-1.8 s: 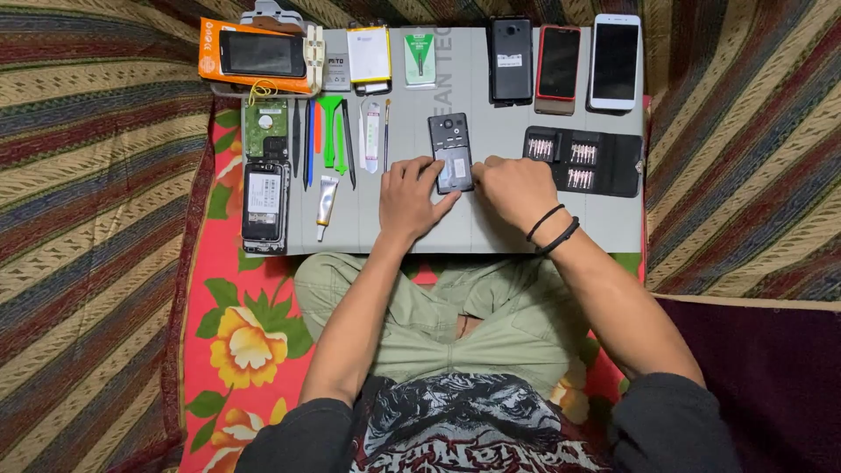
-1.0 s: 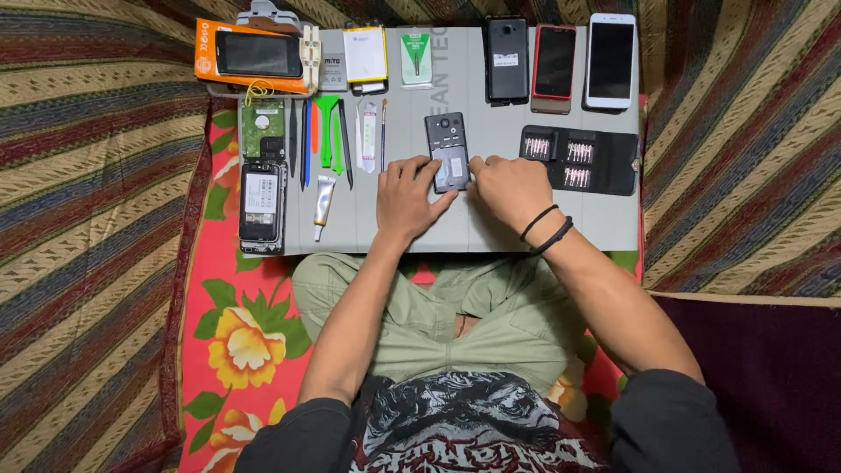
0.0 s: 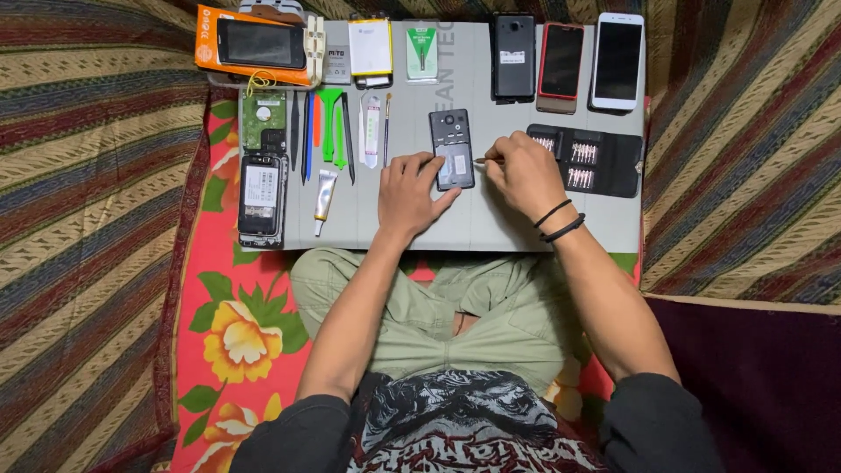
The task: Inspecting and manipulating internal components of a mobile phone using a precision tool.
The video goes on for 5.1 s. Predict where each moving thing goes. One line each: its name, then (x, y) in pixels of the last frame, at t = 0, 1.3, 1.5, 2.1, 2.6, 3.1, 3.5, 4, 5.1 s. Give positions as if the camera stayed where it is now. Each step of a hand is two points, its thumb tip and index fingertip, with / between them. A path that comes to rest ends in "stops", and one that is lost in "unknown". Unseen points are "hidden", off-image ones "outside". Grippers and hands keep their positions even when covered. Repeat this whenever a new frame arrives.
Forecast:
right hand: (492, 164)/(495, 161) (491, 148)/(493, 153) (486, 147)/(483, 143) (480, 144)/(482, 130) (485, 151)/(472, 129) (490, 153)/(480, 134) (487, 152)/(477, 130) (493, 155)/(485, 134) (483, 152)/(484, 136)

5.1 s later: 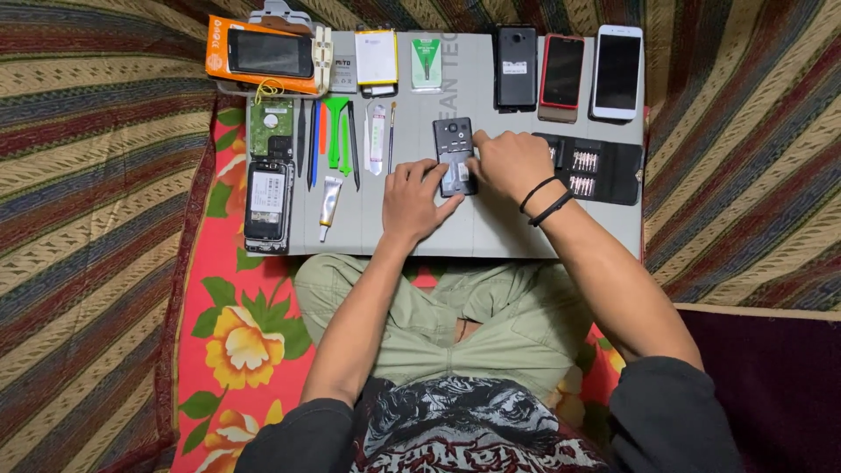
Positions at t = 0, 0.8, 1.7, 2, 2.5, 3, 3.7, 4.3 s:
small metal precision screwdriver: hidden hidden (501, 152) (495, 162) (520, 102) (526, 96) (534, 86) (493, 140)
right hand: (486, 160)/(487, 145) (485, 164)/(482, 140) (500, 157)/(499, 150) (492, 167)/(491, 161) (528, 111)/(534, 112) (525, 105)/(519, 88) (544, 97)/(541, 75) (501, 142)/(502, 140)

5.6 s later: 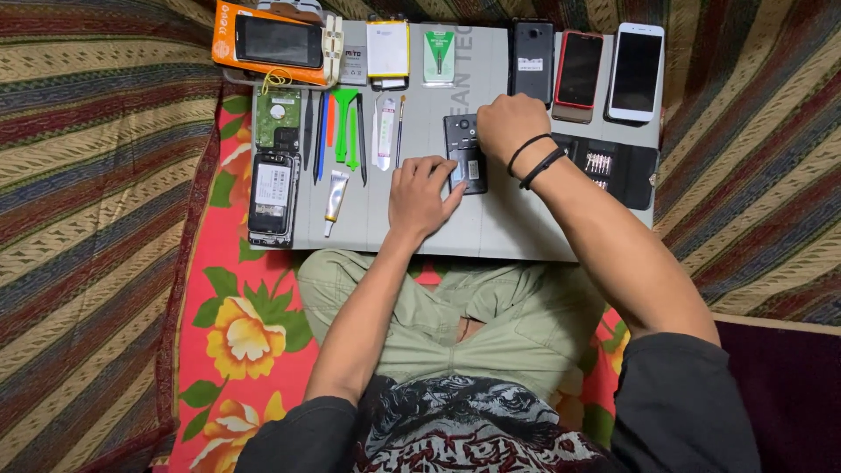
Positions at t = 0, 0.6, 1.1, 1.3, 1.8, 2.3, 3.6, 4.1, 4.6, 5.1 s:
right hand: (497, 122)/(502, 131) (491, 123)/(491, 128) (493, 128)/(494, 106) (490, 126)/(482, 105) (498, 127)/(501, 116) (499, 129)/(494, 113) (502, 135)/(503, 132) (501, 140)/(497, 134) (517, 138)/(515, 131) (537, 108)/(527, 94)

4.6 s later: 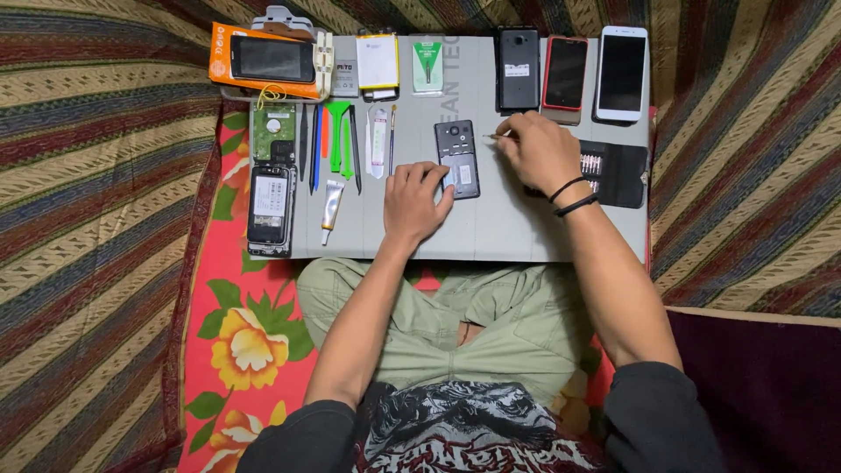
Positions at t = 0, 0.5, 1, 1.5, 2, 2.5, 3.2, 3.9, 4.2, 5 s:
small metal precision screwdriver: (498, 135) (498, 132) (498, 129) (498, 126) (483, 134) (481, 136) (479, 136) hidden hidden hidden
right hand: (506, 142)/(505, 136) (525, 112)/(516, 99) (525, 114)/(517, 97) (507, 131)/(507, 126) (493, 132)/(497, 133) (491, 130)/(494, 133) (493, 130)/(495, 130) (488, 117)/(493, 122) (490, 117)/(490, 121) (481, 121)/(476, 105)

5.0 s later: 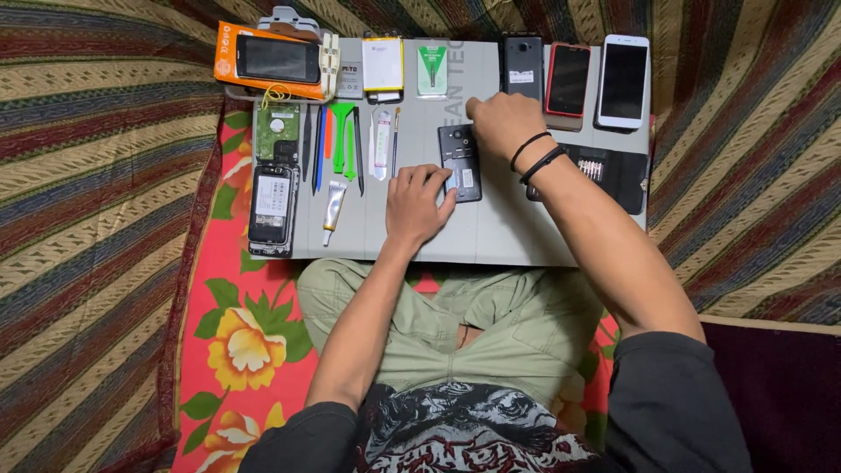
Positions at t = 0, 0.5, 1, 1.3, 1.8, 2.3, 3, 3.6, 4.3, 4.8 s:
right hand: (486, 124)/(481, 108) (487, 121)/(485, 107) (489, 123)/(480, 104) (484, 124)/(478, 106) (489, 118)/(484, 99) (486, 125)/(496, 119) (489, 132)/(491, 124) (537, 101)/(535, 93) (535, 116)/(526, 105) (540, 102)/(541, 91)

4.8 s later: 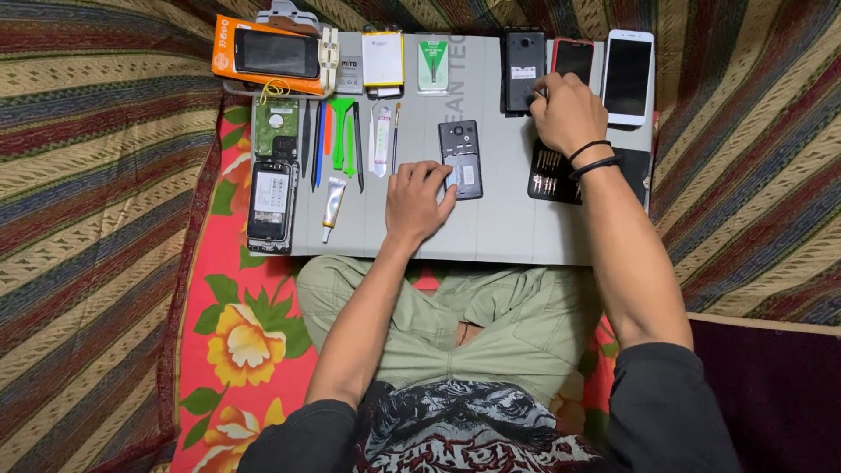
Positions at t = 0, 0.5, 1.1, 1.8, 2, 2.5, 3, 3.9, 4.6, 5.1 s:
small metal precision screwdriver: (540, 93) (487, 125) (486, 120) hidden hidden hidden hidden hidden hidden hidden
left hand: (452, 186)/(447, 168) (453, 187)/(448, 167) (454, 188)/(448, 168) (452, 188)/(447, 168) (452, 187)/(447, 168) (452, 188)/(446, 168) (452, 186)/(448, 168) (454, 195)/(453, 188) stops
right hand: (542, 99)/(542, 88) (496, 123)/(502, 121) (495, 115)/(500, 113) (486, 89)/(491, 97) (486, 91)/(491, 96) (476, 107)/(500, 104) (487, 103)/(483, 90) (487, 107)/(487, 106) (491, 106)/(499, 108) (486, 111)/(498, 101)

